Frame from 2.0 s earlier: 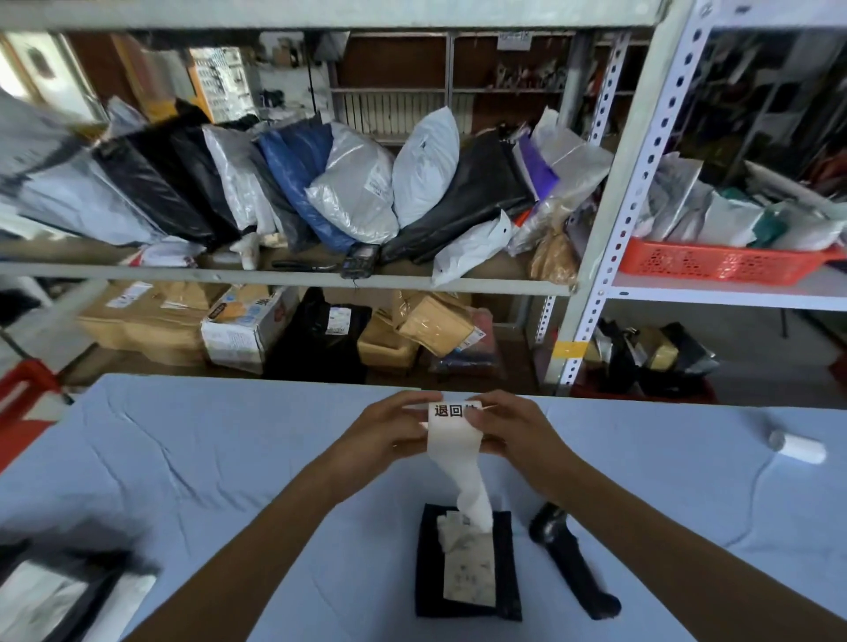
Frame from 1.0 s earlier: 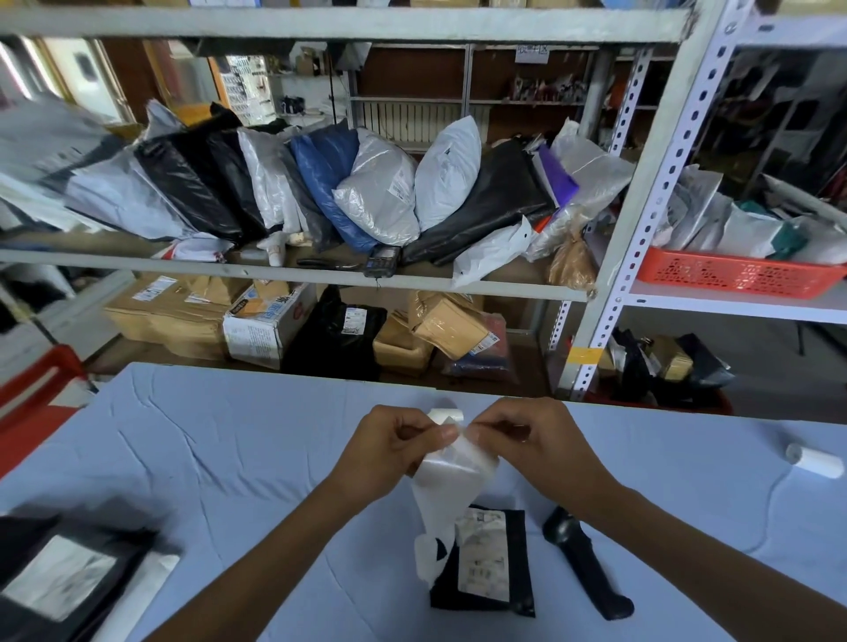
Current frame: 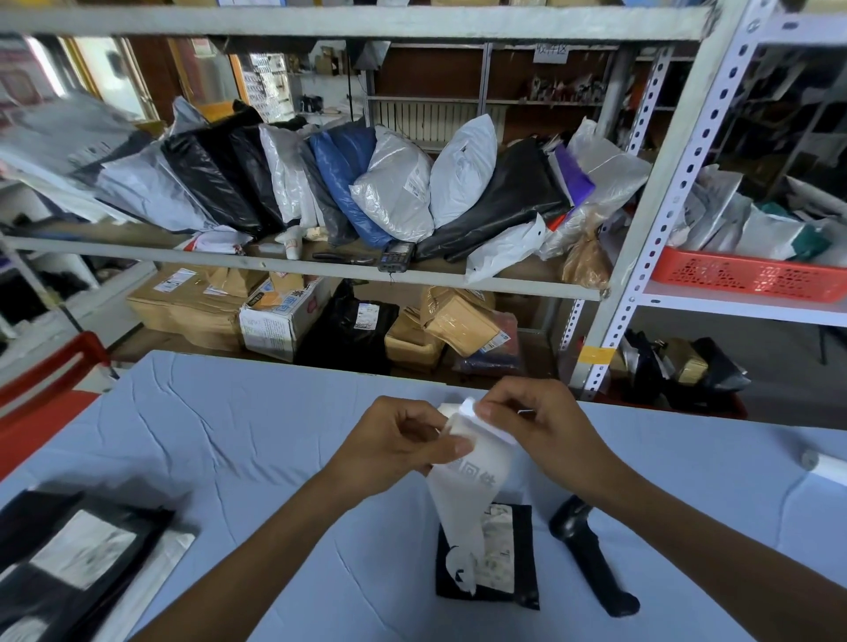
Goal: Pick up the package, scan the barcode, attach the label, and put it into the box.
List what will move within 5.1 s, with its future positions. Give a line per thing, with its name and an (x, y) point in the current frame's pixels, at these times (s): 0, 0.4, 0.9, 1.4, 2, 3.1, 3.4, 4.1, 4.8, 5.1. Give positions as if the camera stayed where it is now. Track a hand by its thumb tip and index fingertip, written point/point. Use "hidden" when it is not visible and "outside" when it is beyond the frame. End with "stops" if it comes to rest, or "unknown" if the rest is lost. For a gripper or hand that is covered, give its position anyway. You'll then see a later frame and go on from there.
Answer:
small black mailer with crumpled white label: (488, 556) (488, 556) (488, 556) (488, 556) (488, 556) (490, 549) (510, 493) outside hidden outside
white label roll with trailing backing: (463, 443) (389, 481) (401, 531) (389, 524) stops
white return sticker with black characters: (482, 437) (507, 443) (510, 509) (507, 504) (504, 497) (497, 568) (514, 514) outside hidden outside
left hand: (464, 442)/(462, 438) (404, 481)/(391, 457) (416, 511)/(409, 490) (500, 430)/(503, 441) (494, 492)/(492, 498) (463, 547)/(453, 544) (479, 490)/(465, 486) outside outside outside
right hand: (477, 407)/(473, 415) (513, 422)/(513, 436) (519, 495)/(525, 512) (510, 474)/(499, 452) (517, 506)/(535, 492) (498, 567)/(527, 556) (519, 518)/(554, 512) outside unknown

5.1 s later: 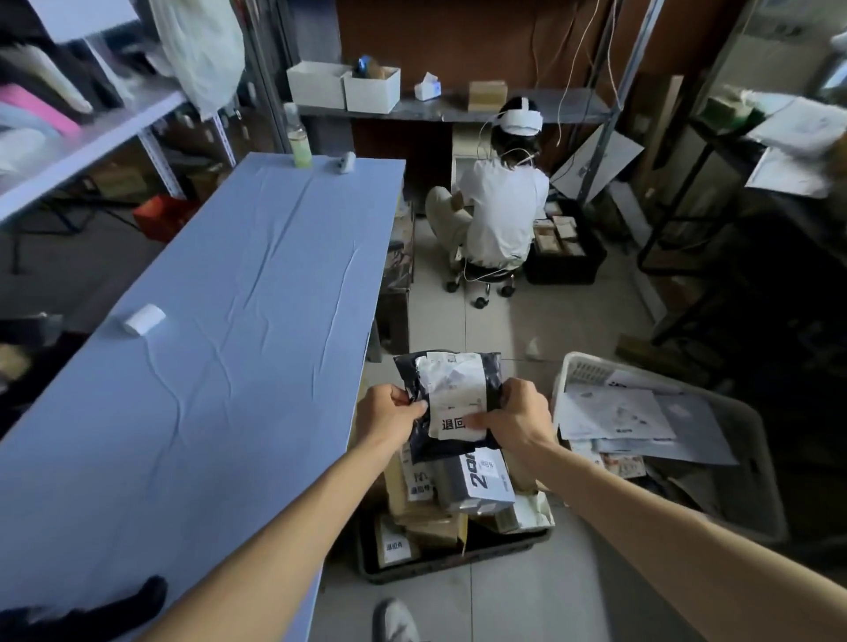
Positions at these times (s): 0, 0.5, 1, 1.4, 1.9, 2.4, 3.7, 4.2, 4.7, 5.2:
small black mailer with crumpled white label: (451, 402) (422, 418) (413, 440) (410, 437) (388, 471) hidden hidden hidden hidden hidden
white return sticker with black characters: (457, 424) (425, 430) (413, 451) (408, 447) (380, 489) hidden hidden hidden hidden hidden
left hand: (425, 399)/(409, 401) (400, 419)/(389, 420) (403, 441)/(392, 427) (405, 444)/(397, 425) (252, 454)/(205, 442) unknown
right hand: (464, 424)/(489, 404) (435, 435)/(444, 418) (419, 457)/(432, 446) (446, 439)/(460, 422) (287, 410)/(304, 374) unknown

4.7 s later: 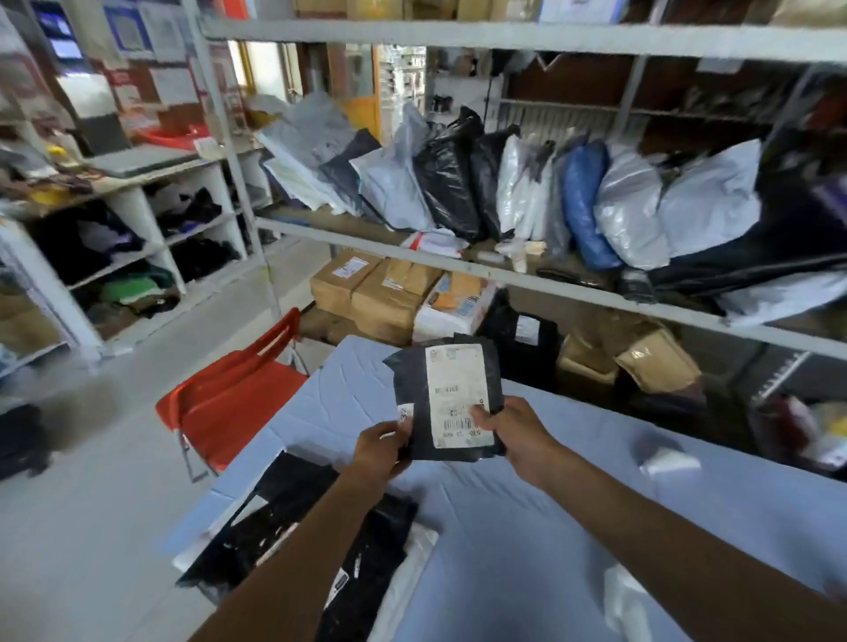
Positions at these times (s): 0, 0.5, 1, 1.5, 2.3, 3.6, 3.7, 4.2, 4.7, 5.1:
white label roll with trailing backing: (625, 596) (625, 596) (625, 596) (625, 596) (625, 596) (625, 596) (625, 596) (662, 577) (731, 563) (828, 529)
black mailer with 0132 tag: (447, 400) (713, 486) (820, 529) (797, 575) (782, 564) (763, 633) (761, 632) (763, 640) stops
left hand: (408, 421)/(415, 433) (661, 519)/(654, 487) (766, 562)/(748, 523) (757, 606)/(721, 565) (757, 603)/(722, 563) outside/(702, 625) outside/(695, 623) (704, 572)/(653, 535) (745, 575)/(738, 544) (830, 550)/(820, 494)
right hand: (471, 411)/(465, 403) (742, 510)/(734, 501) outside/(843, 553) outside outside outside outside outside (823, 619)/(839, 586) outside/(827, 515)

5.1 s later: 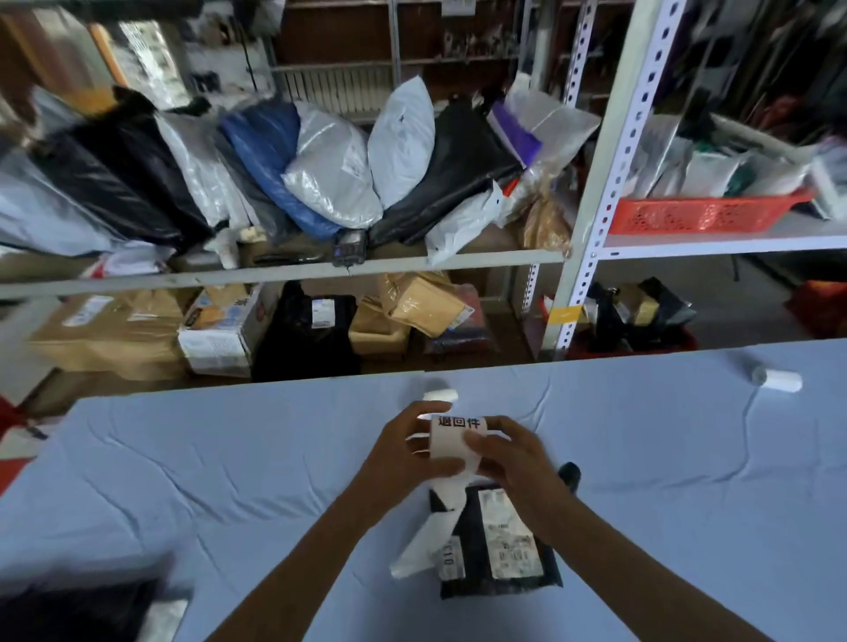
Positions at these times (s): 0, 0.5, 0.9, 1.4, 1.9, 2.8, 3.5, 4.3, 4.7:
white label roll with trailing backing: (454, 447) (433, 455) (427, 462) (425, 477) (388, 483) (389, 535) stops
white return sticker with black characters: (458, 426) (452, 451) (448, 458) (446, 473) (470, 414) (482, 467) (503, 408) (507, 551) (510, 553)
left hand: (459, 465)/(451, 414) (443, 448)/(431, 439) (445, 441)/(426, 455) (436, 451)/(422, 477) (403, 493)/(400, 458) (443, 456)/(429, 484) (492, 394)/(488, 398) (511, 535)/(474, 523) (508, 542)/(460, 496)
right hand: (466, 435)/(464, 430) (443, 433)/(437, 428) (443, 436)/(441, 439) (444, 450)/(446, 447) (486, 398)/(480, 413) (492, 446)/(498, 462) (518, 401)/(526, 392) (531, 539)/(528, 532) (515, 534)/(541, 525)

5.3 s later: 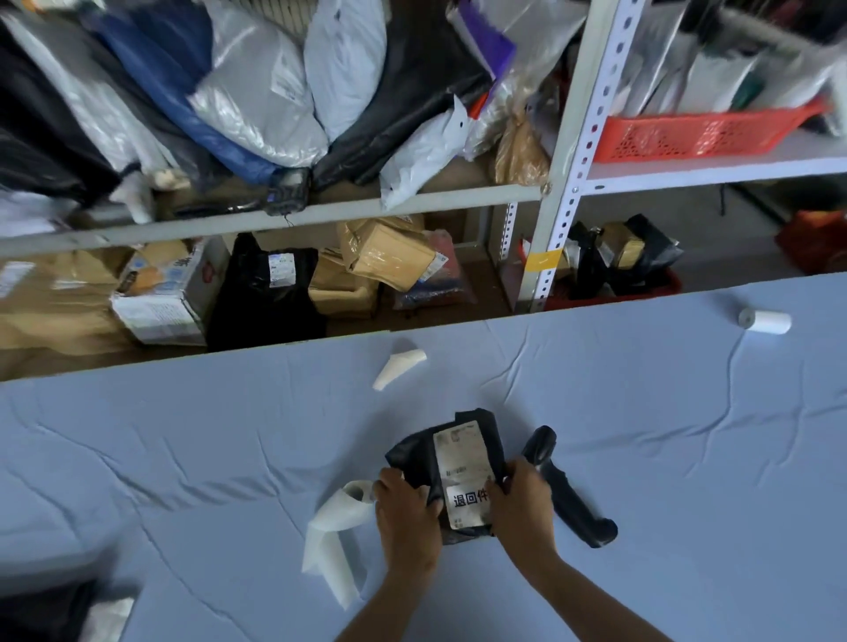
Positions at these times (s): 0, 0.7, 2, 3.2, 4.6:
black mailer with 0132 tag: (450, 474) (617, 411) outside outside hidden
white return sticker with black characters: (470, 499) (634, 451) outside outside hidden
left hand: (435, 498)/(404, 478) (585, 417)/(550, 375) outside outside outside/(207, 593)
right hand: (497, 483)/(496, 483) (689, 456)/(700, 462) outside outside (328, 598)/(360, 546)

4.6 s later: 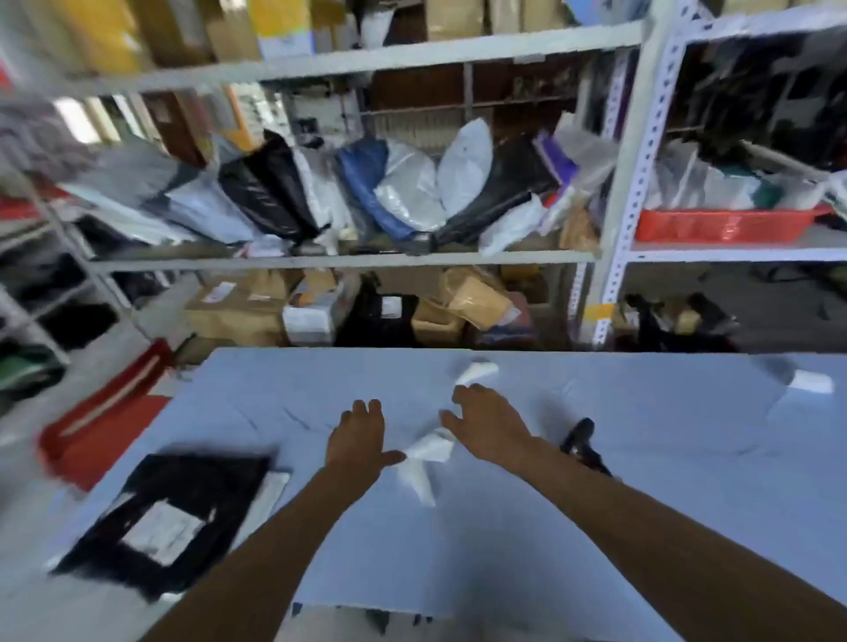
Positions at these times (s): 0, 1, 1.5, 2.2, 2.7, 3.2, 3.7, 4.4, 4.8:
black bubble mailer with white label: (165, 527) (145, 499) (151, 511) (253, 377) (486, 392) (495, 403) (509, 372) (514, 436) (509, 447)
left hand: (406, 448)/(376, 410) (147, 501)/(108, 497) (161, 520)/(116, 527) (255, 412)/(253, 412) (465, 417)/(458, 407) (484, 398)/(480, 370) (480, 378)/(428, 385) (490, 445)/(477, 453) (483, 459)/(474, 460)
right hand: (441, 406)/(456, 402) (180, 484)/(198, 464) (176, 502)/(203, 481) (282, 386)/(304, 370) (506, 411)/(526, 400) (521, 382)/(559, 305) (533, 386)/(540, 375) (568, 473)/(603, 454) (587, 451)/(592, 444)

